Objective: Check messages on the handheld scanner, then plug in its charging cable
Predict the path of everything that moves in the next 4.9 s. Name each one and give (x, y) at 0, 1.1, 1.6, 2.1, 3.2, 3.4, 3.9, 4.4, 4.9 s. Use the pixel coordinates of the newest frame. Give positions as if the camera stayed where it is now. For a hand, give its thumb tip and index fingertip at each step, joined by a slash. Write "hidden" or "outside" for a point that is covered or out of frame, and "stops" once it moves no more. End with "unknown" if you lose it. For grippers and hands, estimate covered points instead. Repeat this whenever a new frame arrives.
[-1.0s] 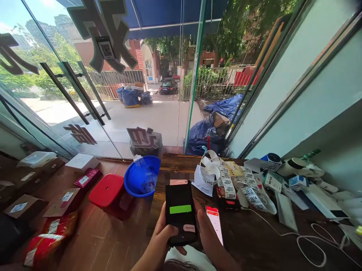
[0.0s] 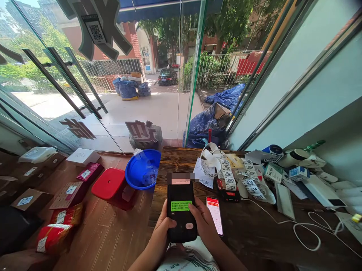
left hand: (174, 222)/(170, 198) (174, 227)/(170, 200) (176, 212)/(171, 198) (170, 209)/(171, 198) (171, 212)/(169, 200) (170, 212)/(169, 200) (168, 211)/(175, 201) stops
right hand: (188, 201)/(181, 198) (222, 226)/(212, 196) unknown

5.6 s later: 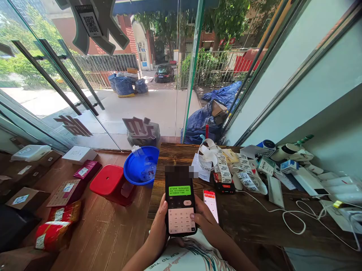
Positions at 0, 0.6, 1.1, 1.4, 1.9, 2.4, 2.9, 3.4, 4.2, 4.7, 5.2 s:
right hand: (190, 214)/(180, 194) (189, 213)/(180, 193) (189, 211)/(180, 195) (188, 202)/(180, 195) (187, 199)/(180, 196) (187, 200)/(179, 196) (202, 211)/(194, 185) (204, 225)/(186, 205) (203, 227)/(186, 211) (203, 230)/(186, 218) unknown

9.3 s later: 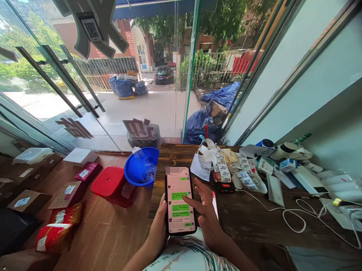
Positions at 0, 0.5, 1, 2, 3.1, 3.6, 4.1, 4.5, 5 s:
right hand: (198, 218)/(183, 201) (204, 221)/(186, 221) (202, 224)/(183, 210) (205, 223)/(186, 221) (206, 225)/(187, 225) (206, 223)/(186, 216) (203, 221)/(185, 210) (205, 218)/(186, 216) (204, 219)/(185, 204)

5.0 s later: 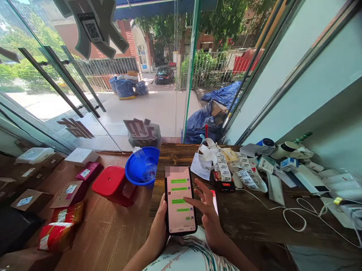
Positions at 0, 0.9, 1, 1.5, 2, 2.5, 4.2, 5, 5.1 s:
left hand: (166, 197)/(173, 190) (168, 199)/(169, 190) (168, 200)/(171, 190) (167, 200)/(168, 190) (167, 201)/(167, 189) (176, 223)/(166, 192) (172, 217)/(165, 189) (178, 221)/(165, 190) (180, 219)/(166, 191)
right hand: (203, 216)/(185, 202) (202, 199)/(191, 177) (199, 193)/(190, 172) (189, 183)/(182, 176) (188, 187)/(180, 180) (185, 217)/(181, 189) (191, 212)/(178, 190) (187, 216)/(181, 187) (187, 217)/(181, 187)

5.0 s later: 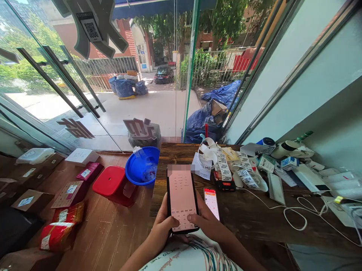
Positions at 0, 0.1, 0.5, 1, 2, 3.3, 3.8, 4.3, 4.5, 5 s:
right hand: (188, 216)/(181, 187) (188, 217)/(181, 187) (189, 217)/(181, 187) (193, 205)/(191, 178) (197, 204)/(193, 176) (199, 201)/(192, 178) (195, 202)/(197, 181) (189, 180)/(188, 181) stops

